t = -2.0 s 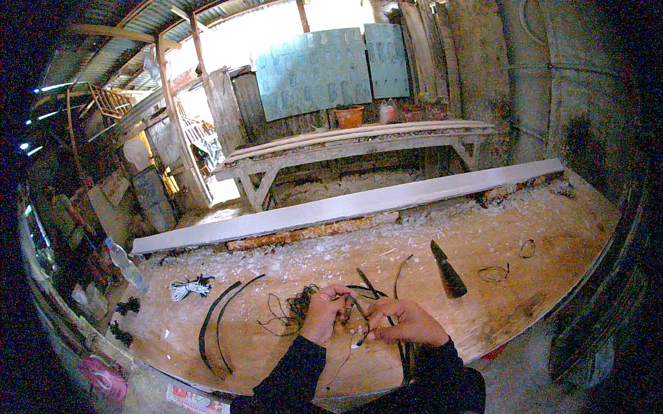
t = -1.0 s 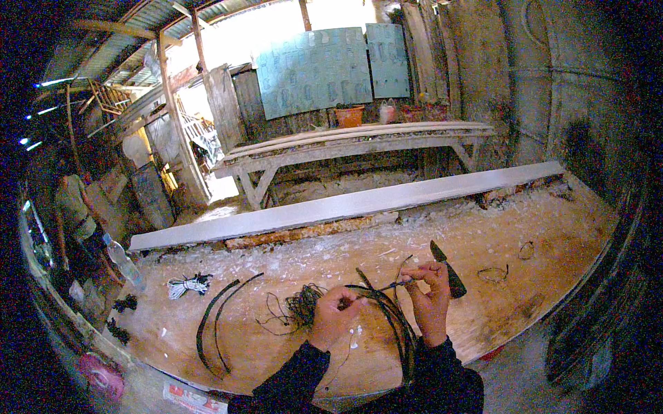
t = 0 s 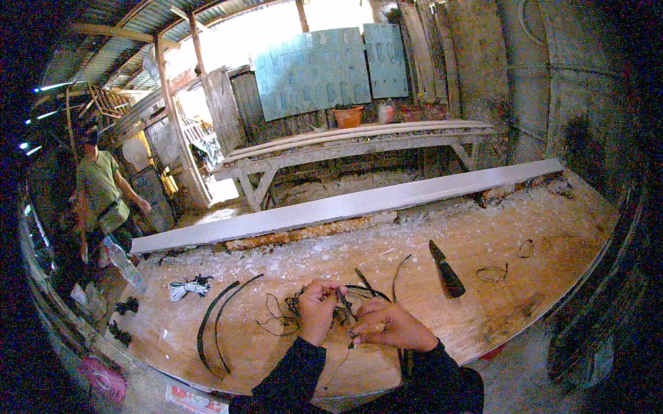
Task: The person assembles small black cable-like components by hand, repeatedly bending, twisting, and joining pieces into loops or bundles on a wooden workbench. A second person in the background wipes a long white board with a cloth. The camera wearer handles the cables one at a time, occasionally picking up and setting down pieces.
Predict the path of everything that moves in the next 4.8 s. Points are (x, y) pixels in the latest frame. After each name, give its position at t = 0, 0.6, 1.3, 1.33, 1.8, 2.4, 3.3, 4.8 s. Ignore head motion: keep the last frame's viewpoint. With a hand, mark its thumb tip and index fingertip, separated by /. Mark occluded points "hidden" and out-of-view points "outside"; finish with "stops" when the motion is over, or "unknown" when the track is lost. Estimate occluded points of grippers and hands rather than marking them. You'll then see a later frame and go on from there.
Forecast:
thin black cord: (346, 307) (391, 302) (354, 294) (353, 296) (343, 310) (359, 300) (386, 325) (345, 308)
left hand: (337, 291)/(339, 286) (373, 325)/(374, 321) (332, 286)/(332, 285) (331, 286)/(330, 285) (332, 286)/(336, 287) (348, 301)/(352, 295) (391, 351)/(385, 346) (335, 293)/(339, 287)
right hand: (358, 340)/(350, 334) (403, 280)/(411, 286) (370, 306)/(372, 299) (366, 312)/(366, 303) (357, 339)/(348, 332) (368, 316)/(371, 313) (398, 280)/(398, 272) (351, 337)/(349, 331)

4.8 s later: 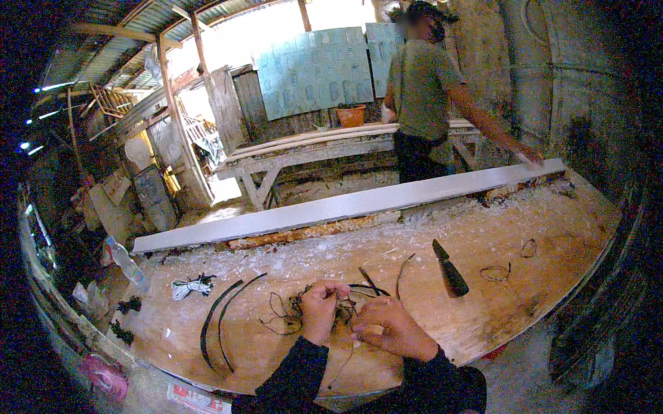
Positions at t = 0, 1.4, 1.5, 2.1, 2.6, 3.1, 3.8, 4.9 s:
thin black cord: (349, 307) (344, 298) (339, 303) (340, 309) (387, 300) (399, 328) (359, 294) (357, 291)
left hand: (339, 292)/(343, 287) (325, 281)/(324, 280) (325, 282)/(323, 280) (344, 287)/(343, 286) (372, 314)/(374, 310) (396, 352)/(395, 354) (334, 284)/(333, 280) (323, 282)/(328, 280)
right hand: (355, 336)/(353, 331) (365, 326)/(364, 314) (355, 337)/(352, 327) (347, 344)/(342, 336) (404, 287)/(409, 288) (411, 276)/(410, 267) (381, 302)/(384, 297) (388, 289)/(390, 290)

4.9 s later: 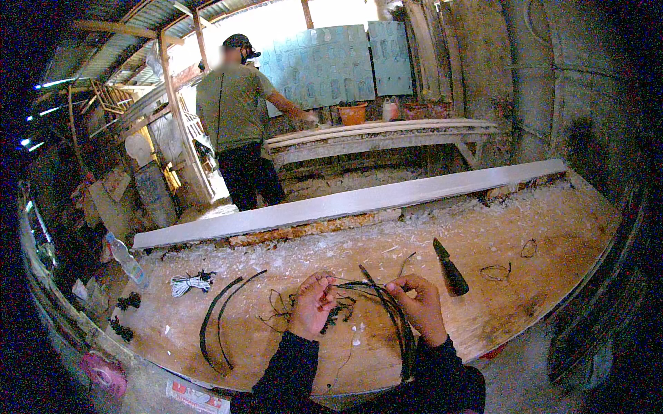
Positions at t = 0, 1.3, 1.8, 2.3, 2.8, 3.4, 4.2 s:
thin black cord: (357, 289) (338, 308) (359, 305) (397, 318) (378, 290) (330, 301) hidden
left hand: (323, 279)/(329, 277) (331, 282)/(329, 280) (349, 292)/(350, 288) (395, 343)/(400, 339) (351, 296)/(351, 295) (309, 274)/(309, 276) (285, 274)/(282, 270)
right hand: (389, 287)/(391, 288) (356, 339)/(348, 333) (372, 329)/(375, 324) (406, 280)/(413, 278) (402, 278)/(406, 274) (343, 326)/(347, 322) (399, 317)/(399, 313)

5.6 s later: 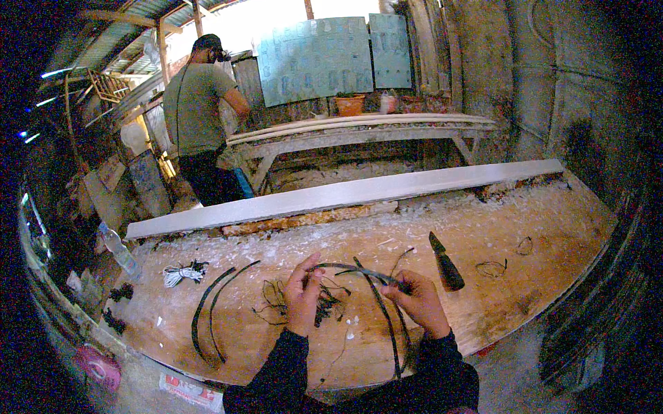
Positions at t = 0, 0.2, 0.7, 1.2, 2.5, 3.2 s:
flat black cable strip: (373, 273) (376, 274) (385, 262) (396, 263) (341, 222) (353, 223)
left hand: (320, 272)/(318, 256) (319, 275)/(314, 257) (330, 279)/(326, 276) (337, 285)/(337, 279) (350, 288)/(352, 284) (357, 296)/(359, 288)
right hand: (383, 286)/(393, 288) (409, 274)/(412, 290) (449, 255)/(437, 254) (465, 260)/(457, 237) (364, 295)/(367, 291) (364, 294)/(369, 288)

